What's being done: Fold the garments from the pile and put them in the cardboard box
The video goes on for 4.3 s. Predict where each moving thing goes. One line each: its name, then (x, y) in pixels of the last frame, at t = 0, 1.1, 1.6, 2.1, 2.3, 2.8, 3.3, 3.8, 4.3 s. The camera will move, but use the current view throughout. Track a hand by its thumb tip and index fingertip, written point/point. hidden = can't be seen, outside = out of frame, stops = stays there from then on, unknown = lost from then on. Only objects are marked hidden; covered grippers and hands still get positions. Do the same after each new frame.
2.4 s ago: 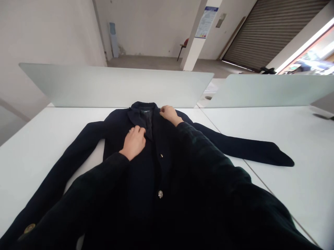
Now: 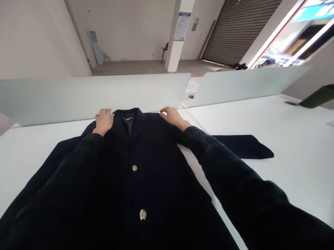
navy blazer with gold buttons: (138, 186) (134, 185) (138, 196) (132, 220) (134, 203) (135, 202) (139, 207) (137, 189) (134, 180)
left hand: (114, 115)/(113, 111) (170, 141)/(169, 133) (175, 147)/(171, 132) unknown
right hand: (159, 114)/(157, 114) (251, 141)/(252, 138) (333, 61)/(315, 55) (111, 156)/(109, 159) (152, 146)/(148, 148) (165, 140)/(162, 129) (167, 134)/(170, 123) (247, 115)/(235, 110) (285, 134)/(295, 127)

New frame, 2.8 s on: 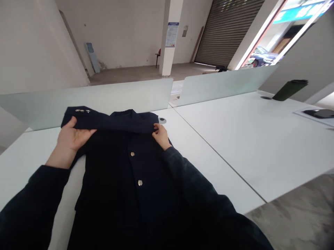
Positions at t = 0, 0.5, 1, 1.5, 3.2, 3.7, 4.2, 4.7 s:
navy blazer with gold buttons: (130, 181) (131, 180) (130, 175) (128, 171) (137, 175) (136, 177) stops
left hand: (77, 116)/(86, 111) (98, 84)/(115, 80) (174, 104)/(174, 102) (158, 119)/(158, 120) (149, 124)/(147, 118) (94, 131)/(96, 132) (107, 131)/(100, 126) (110, 140)/(112, 135)
right hand: (155, 133)/(153, 125) (156, 129)/(158, 119) (219, 109)/(210, 106) (249, 123)/(256, 117) (185, 61)/(183, 68) (144, 120)/(141, 119) (158, 124)/(156, 124) (155, 127)/(155, 125)

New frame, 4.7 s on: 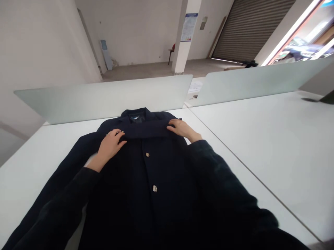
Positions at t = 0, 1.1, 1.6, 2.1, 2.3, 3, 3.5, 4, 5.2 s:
navy blazer with gold buttons: (145, 181) (151, 186) (150, 196) (148, 185) (148, 182) stops
left hand: (121, 140)/(123, 134) (15, 228)/(7, 230) outside (105, 53)/(113, 48) (173, 105)/(187, 97) (102, 150)/(100, 146) (100, 153)/(102, 148) (100, 153)/(106, 151) (100, 153)/(106, 148)
right hand: (169, 128)/(168, 126) (200, 158)/(195, 151) (202, 159)/(197, 155) (201, 157)/(197, 154) (210, 153)/(206, 148) (172, 122)/(172, 119) (133, 119)/(132, 119) (97, 128)/(98, 128) (132, 122)/(133, 124)

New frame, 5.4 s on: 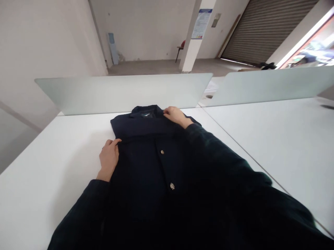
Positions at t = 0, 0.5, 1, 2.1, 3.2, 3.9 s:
left hand: (116, 145)/(120, 141) (115, 143)/(119, 140) (113, 142)/(116, 139) (127, 123)/(122, 115) (138, 128)/(140, 127) (138, 128)/(134, 123)
right hand: (165, 115)/(164, 115) (196, 107)/(195, 111) (199, 118)/(196, 117) (196, 109)/(193, 110) (193, 110)/(192, 107) (187, 120)/(183, 116)

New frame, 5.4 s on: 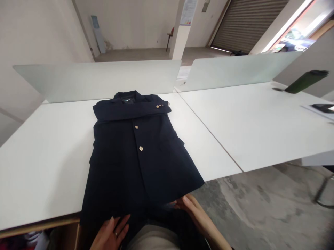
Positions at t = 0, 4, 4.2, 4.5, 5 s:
navy blazer with gold buttons: (138, 156) (132, 111) (133, 119) stops
left hand: (114, 213)/(118, 208) (88, 78)/(91, 84) (91, 106)/(90, 104) (85, 142)/(85, 140) (98, 139)/(96, 141)
right hand: (181, 193)/(175, 200) (155, 67)/(149, 80) (156, 99)/(156, 100) (174, 120)/(174, 121) (171, 123)/(179, 128)

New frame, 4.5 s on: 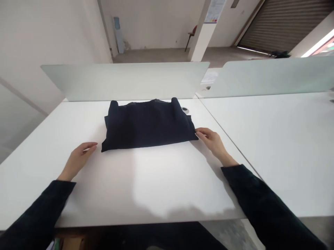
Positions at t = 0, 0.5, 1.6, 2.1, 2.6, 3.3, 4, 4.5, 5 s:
navy blazer with gold buttons: (149, 126) (150, 128) (152, 164) (152, 162) (155, 162) (156, 160) (114, 172) (118, 175) (116, 185)
left hand: (96, 146)/(97, 144) (109, 145)/(107, 146) (101, 164)/(99, 153) (120, 150)/(111, 138) (144, 159)/(145, 146) (150, 163)/(151, 152) (78, 212)/(70, 195) (75, 225)/(70, 206) (82, 246)/(83, 225)
right hand: (196, 132)/(195, 132) (193, 135)/(201, 143) (221, 163)/(220, 164) (214, 153)/(215, 144) (210, 154)/(205, 156) (204, 156)/(197, 143) (102, 217)/(90, 196) (115, 144)/(114, 131) (129, 159)/(132, 144)

